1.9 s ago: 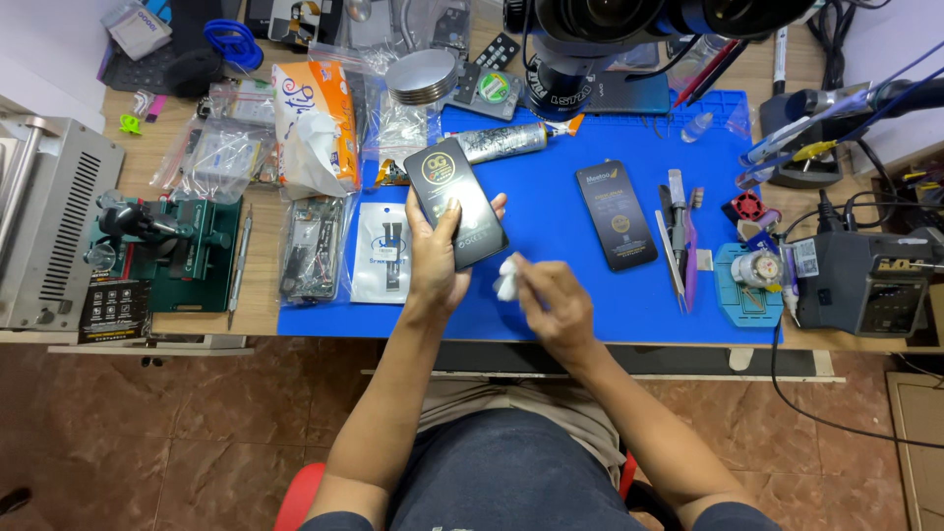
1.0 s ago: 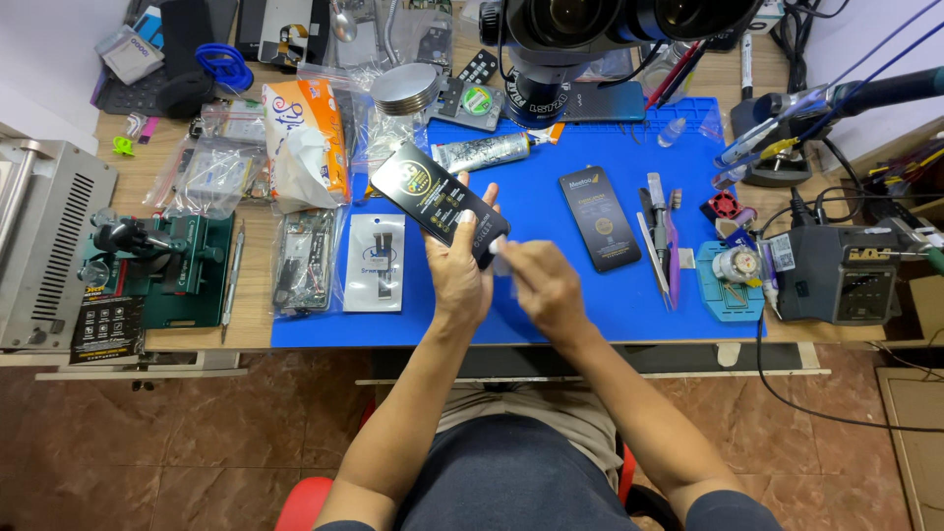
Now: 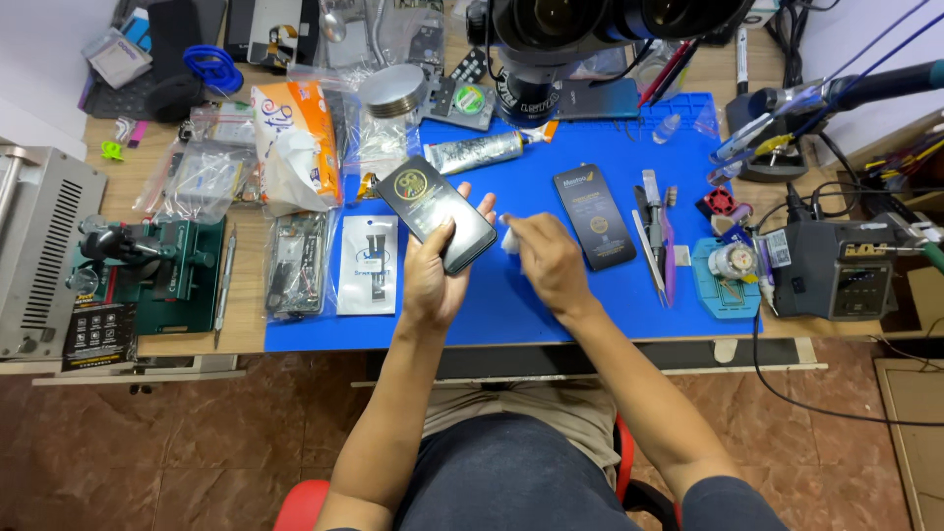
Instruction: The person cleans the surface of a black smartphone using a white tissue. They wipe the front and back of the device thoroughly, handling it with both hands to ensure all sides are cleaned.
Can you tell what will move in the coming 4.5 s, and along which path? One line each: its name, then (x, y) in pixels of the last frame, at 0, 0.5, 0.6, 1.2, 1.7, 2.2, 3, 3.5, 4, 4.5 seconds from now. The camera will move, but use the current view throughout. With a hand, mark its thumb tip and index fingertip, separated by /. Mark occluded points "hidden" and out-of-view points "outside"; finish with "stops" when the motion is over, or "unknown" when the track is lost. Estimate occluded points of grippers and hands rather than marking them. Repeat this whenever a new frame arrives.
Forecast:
black smartphone: (438, 214) (445, 208) (451, 210) (450, 209) (483, 222) (514, 209) (490, 227) (464, 262) (474, 279) (471, 269)
clear printed screen film: (438, 214) (445, 208) (451, 210) (450, 209) (483, 222) (514, 209) (490, 227) (464, 262) (473, 278) (474, 281)
left hand: (456, 222)/(437, 187) (464, 218)/(449, 175) (468, 222)/(453, 179) (469, 224)/(458, 189) (452, 219)/(501, 219) (475, 252)/(485, 232) (387, 228)/(427, 262) (469, 239)/(473, 229) (480, 259)/(472, 219) (479, 258)/(466, 226)
right hand: (518, 227)/(506, 220) (527, 236)/(535, 269) (500, 254)/(527, 255) (510, 233)/(507, 244) (496, 250)/(492, 236) (508, 232)/(511, 223) (498, 242)/(493, 241) (499, 260)/(493, 265) (496, 225)/(496, 222) (490, 256)/(492, 253)

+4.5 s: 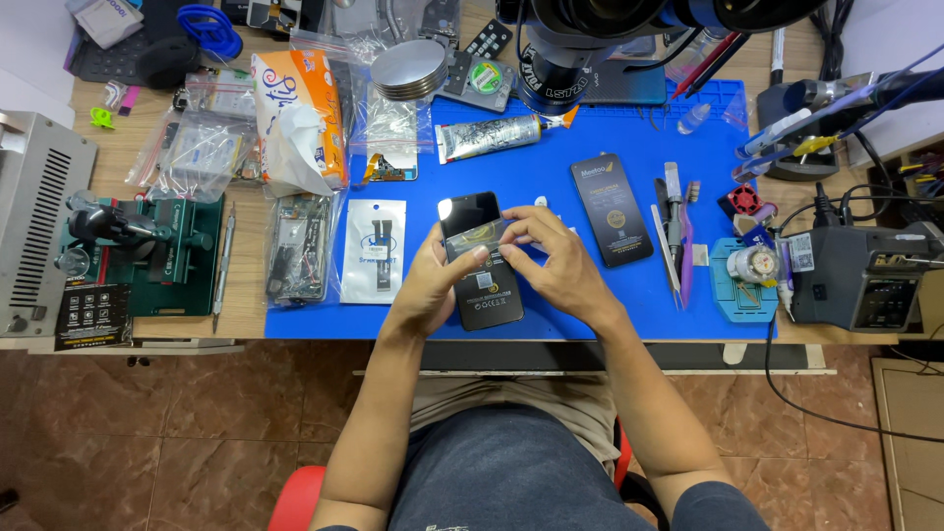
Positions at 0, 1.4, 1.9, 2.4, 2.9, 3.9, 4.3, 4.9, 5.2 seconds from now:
black smartphone: (479, 260) (483, 277) (463, 272) (475, 277) (482, 283) (463, 276) (464, 284) (458, 289) (470, 288)
crumpled white tissue: (543, 207) (543, 207) (543, 207) (549, 218) (484, 250) (541, 223) (510, 238) (507, 267) (525, 238)
clear printed screen film: (482, 273) (481, 295) (465, 290) (472, 294) (481, 303) (461, 294) (460, 301) (452, 305) (464, 305)
left hand: (489, 250)/(475, 214) (493, 264)/(479, 213) (469, 254)/(451, 211) (483, 263)/(471, 214) (505, 267)/(500, 218) (475, 256)/(463, 203) (478, 263)/(471, 217) (480, 270)/(470, 212) (487, 276)/(471, 218)
right hand: (501, 248)/(503, 245) (507, 211)/(510, 225) (569, 189)/(579, 194) (559, 200)/(560, 196) (498, 225)/(502, 222) (566, 198)/(550, 194) (520, 212)/(518, 203) (529, 243)/(503, 236) (548, 214)/(531, 206)

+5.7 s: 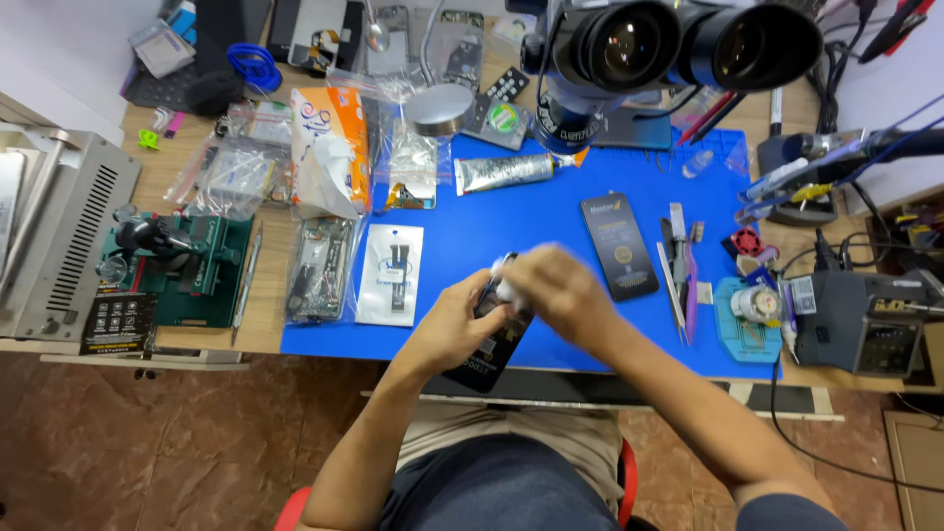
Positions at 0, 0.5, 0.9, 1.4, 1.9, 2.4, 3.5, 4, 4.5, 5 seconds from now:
black smartphone: (487, 324) (491, 314) (495, 315) (495, 307) (482, 299) (489, 307) (514, 308) stops
crumpled white tissue: (506, 282) (497, 298) (514, 267) (507, 261) (565, 265) hidden (589, 282) stops
clear printed screen film: (484, 342) (487, 336) (492, 331) (493, 327) (479, 317) (485, 323) (507, 325) (503, 327) (504, 326) (508, 320)
left hand: (517, 313)/(518, 281) (509, 307)/(516, 269) (513, 301)/(513, 267) (504, 297)/(506, 268) (496, 282)/(491, 245) (505, 293)/(504, 258) (521, 300)/(523, 262) (521, 296)/(519, 258) (514, 294)/(516, 258) (525, 299)/(525, 256)
right hand: (508, 285)/(499, 271) (500, 290)/(486, 283) (512, 250)/(510, 241) (503, 239)/(503, 238) (567, 244)/(560, 237) (523, 266)/(523, 242) (505, 284)/(519, 227) (494, 247)/(502, 237) (488, 251)/(497, 239) (516, 214)/(508, 240)

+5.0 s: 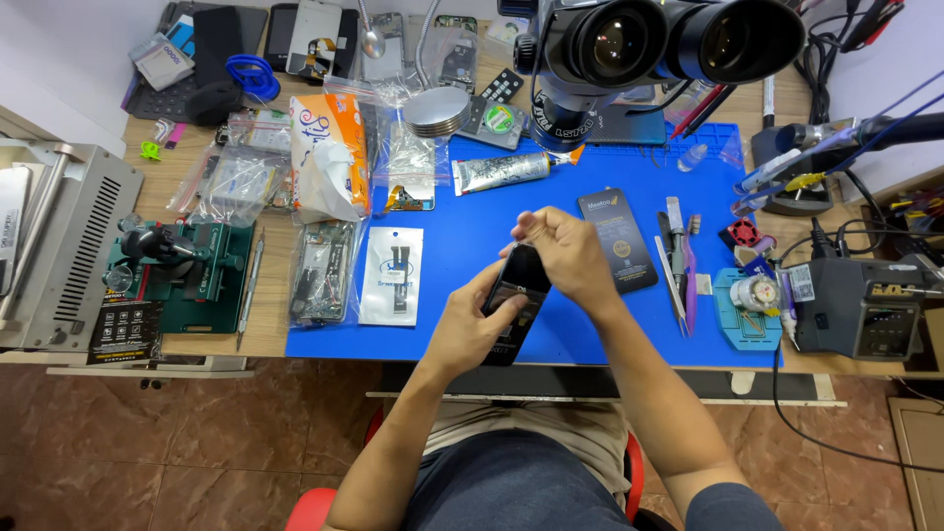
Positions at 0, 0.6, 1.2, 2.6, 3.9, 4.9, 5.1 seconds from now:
black smartphone: (513, 302) (490, 299) (523, 333) (487, 276) (519, 320) (498, 288) (496, 287)
clear printed screen film: (509, 319) (490, 314) (524, 353) (504, 301) (574, 264) (527, 310) (527, 310)
left hand: (525, 297)/(524, 255) (499, 287)/(496, 245) (539, 317)/(541, 279) (487, 265)/(473, 239) (521, 321)/(514, 300) (503, 287)/(501, 277) (498, 289)/(499, 277)
right hand: (514, 214)/(507, 240) (533, 244)/(511, 233) (482, 257)/(486, 209) (519, 296)/(521, 260) (578, 212)/(567, 193) (498, 254)/(533, 241) (495, 250)/(533, 252)

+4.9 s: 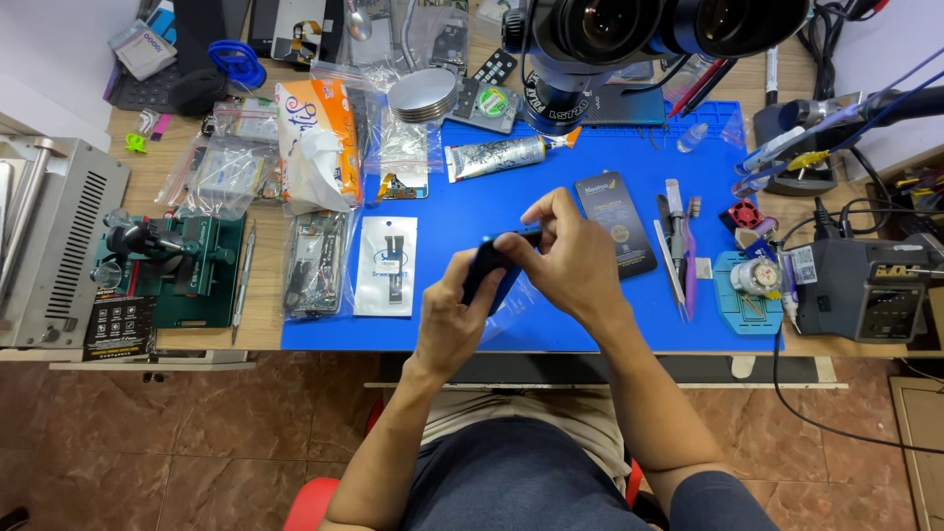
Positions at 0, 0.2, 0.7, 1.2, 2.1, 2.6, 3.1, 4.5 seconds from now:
black smartphone: (494, 274) (491, 274) (481, 279) (483, 292) (501, 297) (510, 312) (491, 312) (485, 329)
crumpled white tissue: (585, 254) (585, 254) (585, 254) (585, 254) (592, 224) (517, 257) (513, 255) (542, 251)
left hand: (499, 274)/(496, 263) (494, 275)/(495, 263) (490, 254)/(483, 260) (455, 247)/(471, 251) (521, 263)/(521, 266) (530, 284)/(534, 270) (516, 281)/(522, 271) (502, 277)/(512, 261)
right hand: (493, 239)/(530, 225) (490, 235)/(529, 236) (505, 249)/(504, 248) (584, 219)/(585, 217) (604, 199)/(578, 196) (516, 261)/(516, 254) (518, 257)/(513, 257) (534, 251)/(530, 242)

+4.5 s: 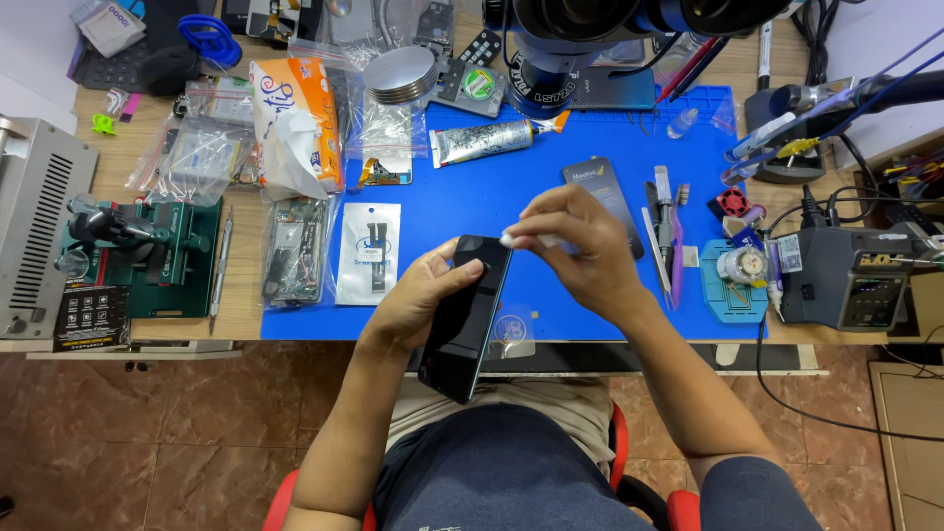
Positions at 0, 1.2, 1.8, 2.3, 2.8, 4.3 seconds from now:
black smartphone: (465, 317) (466, 294) (503, 238) (524, 251) (518, 254) (510, 248)
crumpled white tissue: (519, 237) (523, 248) (476, 355) stops
left hand: (481, 264)/(493, 248) (474, 251)/(462, 220) (511, 208)/(494, 201) (481, 198)/(512, 181) (484, 199)/(488, 207) (474, 182)/(491, 178)
right hand: (513, 237)/(508, 229) (527, 233)/(516, 212) (505, 246)/(515, 248) (533, 233)/(536, 234) (511, 245)/(515, 229) (514, 226)/(517, 225)

